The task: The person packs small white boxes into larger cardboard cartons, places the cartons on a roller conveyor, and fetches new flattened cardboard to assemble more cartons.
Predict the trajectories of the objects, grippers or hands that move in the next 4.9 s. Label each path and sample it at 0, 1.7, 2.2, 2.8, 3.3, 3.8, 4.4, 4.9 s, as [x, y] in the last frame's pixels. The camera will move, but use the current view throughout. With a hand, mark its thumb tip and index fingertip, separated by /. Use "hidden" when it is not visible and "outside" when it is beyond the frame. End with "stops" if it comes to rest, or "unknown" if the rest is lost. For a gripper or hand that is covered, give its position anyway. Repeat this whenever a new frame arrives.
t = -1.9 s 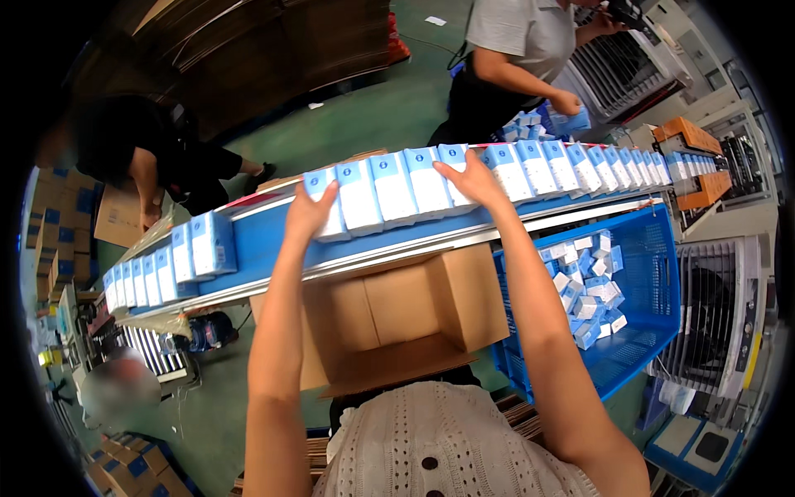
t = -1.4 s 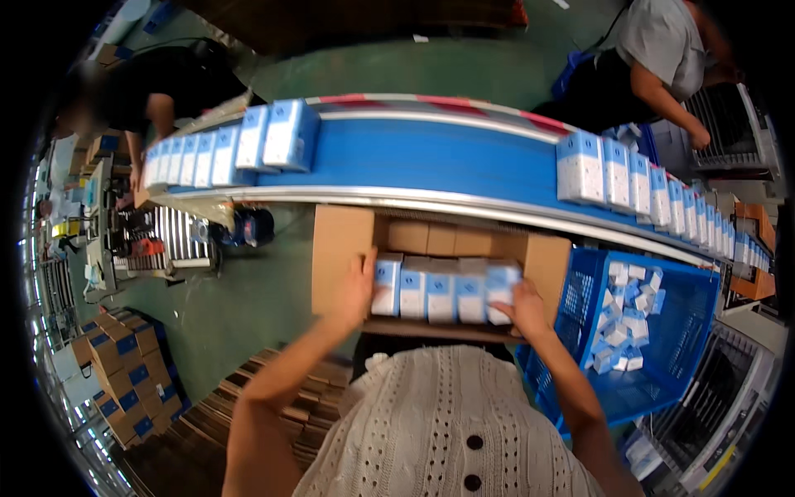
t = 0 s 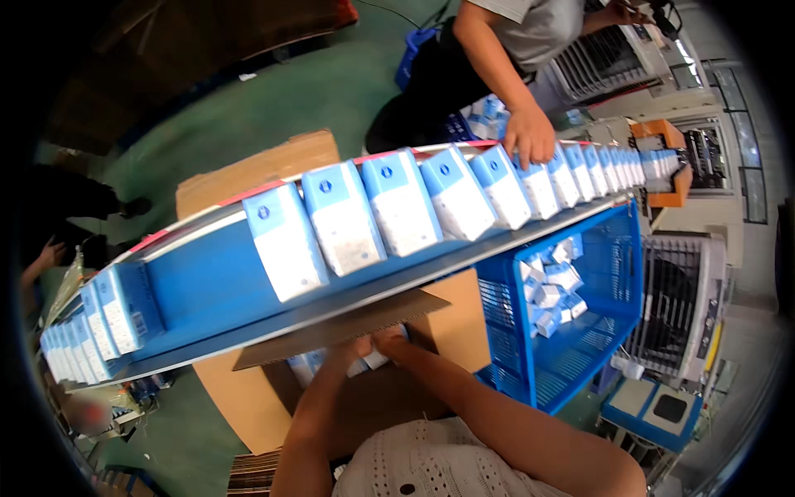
row of five blue-and-white boxes: [350, 358] [377, 356] [377, 356] [377, 356] [377, 356] [377, 356] hidden hidden
row of five blue-and-white boxes: hidden [339, 316] [353, 317] [361, 307] stops
row of five blue-and-white boxes: hidden hidden hidden [351, 221] [315, 247] [266, 276] [386, 363] [402, 371]
row of five blue-and-white boxes: hidden hidden hidden hidden hidden hidden [416, 178] [344, 187]
left hand: [368, 335]/[370, 306] [315, 311]/[280, 299] [336, 346]/[321, 342] [171, 279]/[128, 251] [210, 282]/[173, 238] [181, 300]/[136, 276] [364, 348]/[358, 322] [250, 220]/[213, 208]
right hand: [374, 317]/[374, 303] [363, 296]/[375, 282] [398, 320]/[395, 315] [424, 154]/[443, 147] [393, 179]/[405, 176] [379, 252]/[413, 210] [427, 354]/[423, 345] [476, 175]/[481, 173]

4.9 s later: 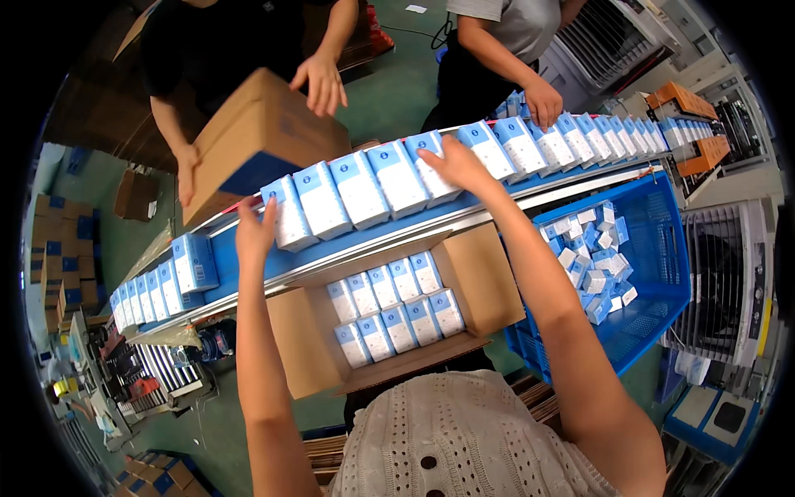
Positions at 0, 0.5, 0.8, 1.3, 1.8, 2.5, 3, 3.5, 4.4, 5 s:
row of five blue-and-white boxes: [360, 189] [373, 302] [385, 294] [382, 288] [381, 286] [376, 287] [385, 289] [389, 298] [396, 287] [396, 287]
row of five blue-and-white boxes: hidden hidden hidden hidden hidden hidden hidden hidden [381, 184] [432, 331]
left hand: [276, 202]/[258, 200] [302, 328]/[256, 310] [360, 311]/[324, 297] [388, 327]/[383, 295] [377, 312]/[358, 277] [354, 283]/[353, 275] [398, 298]/[383, 269] [397, 300]/[386, 278] [324, 212]/[288, 179] [373, 323]/[374, 317]
right hand: [423, 152]/[441, 153] [439, 277]/[467, 237] [422, 291]/[436, 271] [418, 302]/[418, 299] [398, 286]/[396, 284] [400, 281]/[397, 275] [431, 298]/[431, 295] [439, 303]/[435, 301] [441, 173]/[457, 154] [507, 273]/[509, 273]

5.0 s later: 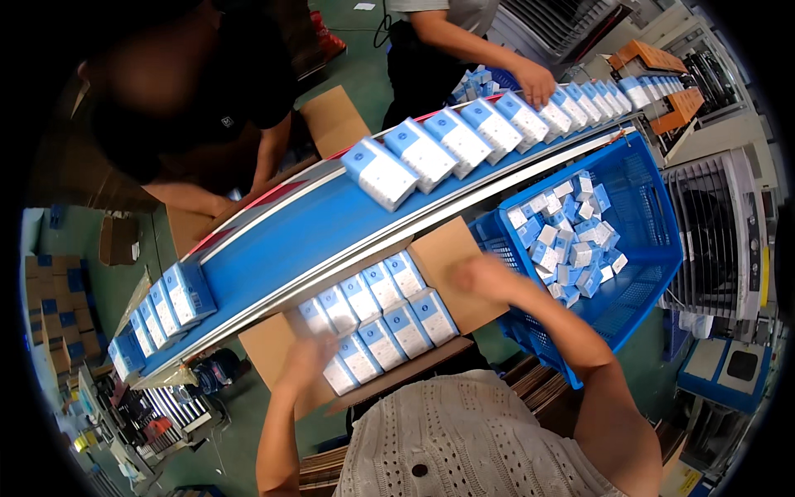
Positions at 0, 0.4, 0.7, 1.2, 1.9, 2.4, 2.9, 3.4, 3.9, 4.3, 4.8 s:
brown cardboard carton: [373, 321] [373, 321] [373, 321] [373, 321] [373, 321] [388, 304] [368, 314] [353, 345] [345, 388] [229, 413] [181, 385]
row of five blue-and-white boxes: [457, 142] [427, 152] [372, 181] [368, 301] [367, 298] [379, 300] hidden hidden hidden hidden hidden
left hand: [332, 347]/[332, 341] [326, 176]/[306, 176] [318, 195]/[281, 200] [323, 344]/[273, 334] [328, 326]/[304, 305] [383, 394]/[377, 363] [326, 359]/[316, 350] [277, 372]/[273, 366] [262, 420]/[278, 412] [168, 431]/[174, 434] [155, 398]/[148, 400]
right hand: [465, 275]/[468, 274] [484, 117]/[498, 117] [426, 159]/[444, 146] [433, 302]/[441, 266] [424, 278]/[433, 269] [412, 317]/[428, 304] [428, 301]/[437, 292] [401, 333]/[406, 327] [304, 374]/[308, 380] [226, 402]/[226, 404] [160, 389]/[167, 385]

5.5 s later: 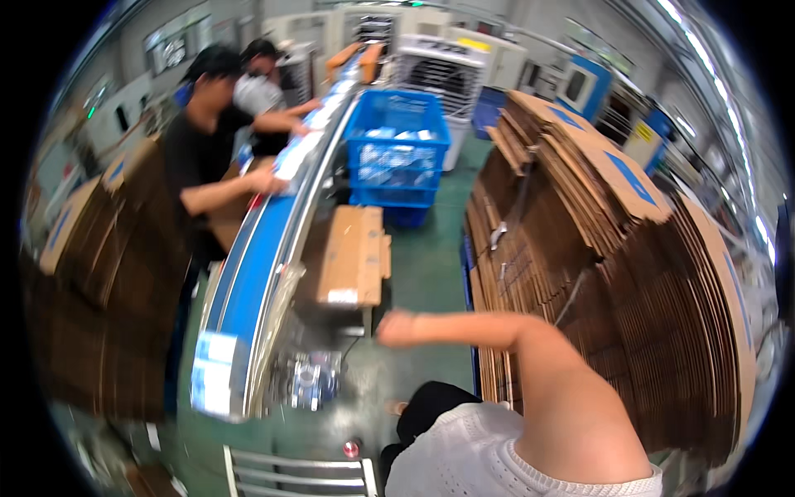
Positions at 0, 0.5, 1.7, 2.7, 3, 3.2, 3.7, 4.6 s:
brown cardboard carton: [594, 155] [604, 168] [354, 137] [345, 159] [356, 181] [352, 203] [354, 189] [347, 207]
left hand: outside [374, 375]/[369, 373] [335, 188]/[327, 179] [379, 171]/[374, 169] [383, 213]/[364, 207] [385, 219]/[368, 218] [364, 214]/[344, 205] [338, 310]/[341, 308]
right hand: [398, 346]/[397, 343] [585, 165]/[597, 171] [367, 142]/[365, 133] [333, 169]/[326, 167] [367, 178]/[361, 178] [372, 202]/[360, 205] [347, 198]/[343, 198] [364, 191]/[352, 194]

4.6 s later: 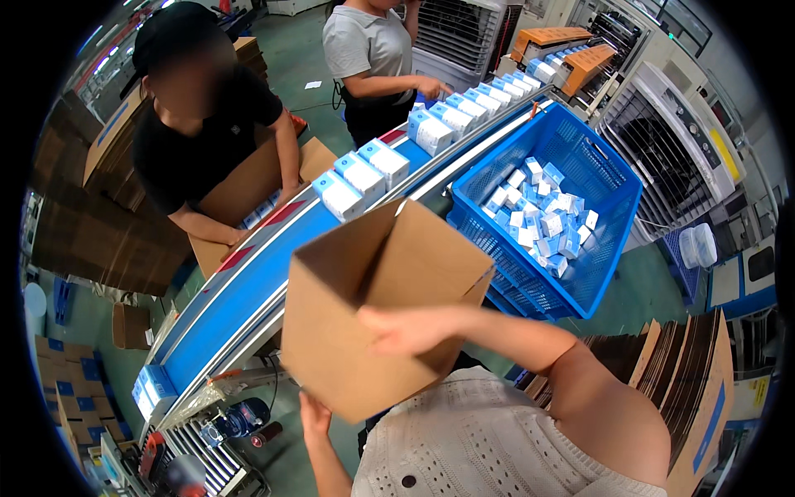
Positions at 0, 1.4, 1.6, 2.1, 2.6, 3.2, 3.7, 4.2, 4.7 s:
brown cardboard carton: [379, 308] [374, 324] [373, 325] [372, 335] [385, 306] stops
left hand: [297, 390]/[313, 380] [325, 362]/[323, 368] [322, 362]/[320, 367] [335, 363]/[327, 360] [370, 330]/[359, 335] [325, 247]/[318, 247] [357, 302]/[357, 293] [410, 305]/[408, 296] [407, 257]/[404, 246]
right hand: [372, 351]/[361, 335] [423, 284]/[419, 275] [424, 286]/[421, 277] [417, 291]/[420, 287] [433, 229]/[439, 230] [408, 144]/[414, 148] [486, 121]/[489, 127] [446, 121]/[454, 121] [421, 139]/[429, 131]

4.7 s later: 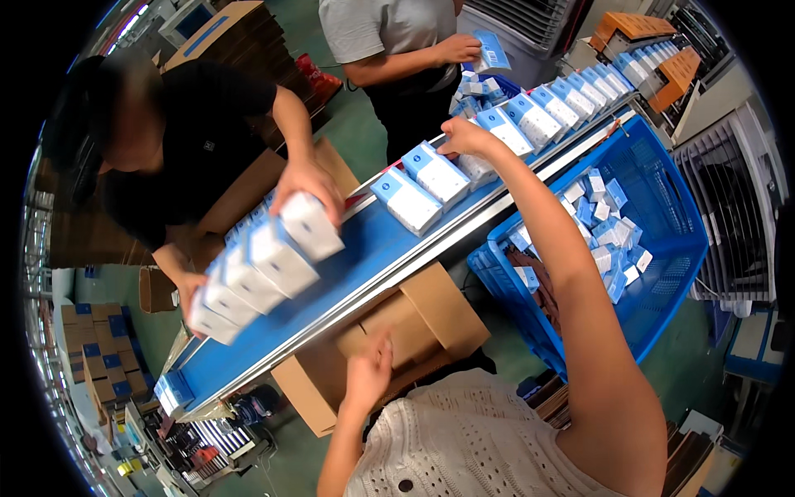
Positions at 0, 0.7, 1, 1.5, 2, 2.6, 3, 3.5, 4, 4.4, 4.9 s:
row of four blue-and-white boxes: [455, 165] [394, 203] [380, 212] [355, 230] [336, 246] [353, 361] [386, 364] [391, 359] [383, 367] [388, 367] [381, 371]
single blue-and-white box: hidden hidden hidden [472, 156] [472, 156] [472, 156] [374, 212] [397, 374] [414, 330] [427, 337] [423, 338]
left hand: [387, 340]/[387, 324] [344, 222]/[320, 225] [316, 235]/[301, 237] [326, 233]/[282, 228] [283, 260]/[263, 264] [320, 392]/[283, 379] [340, 369]/[340, 359] [439, 344]/[447, 331] [423, 362]/[432, 349] [390, 360]/[394, 339] [267, 348]/[263, 340]
right hand: [439, 152]/[450, 141] [358, 215]/[369, 205] [391, 209]/[395, 213] [410, 204]/[423, 202] [356, 219]/[378, 202] [391, 359]/[404, 326] [377, 229]/[386, 217] [403, 379]/[405, 358] [424, 347]/[424, 338] [426, 356]/[421, 349] [411, 353]/[409, 353]

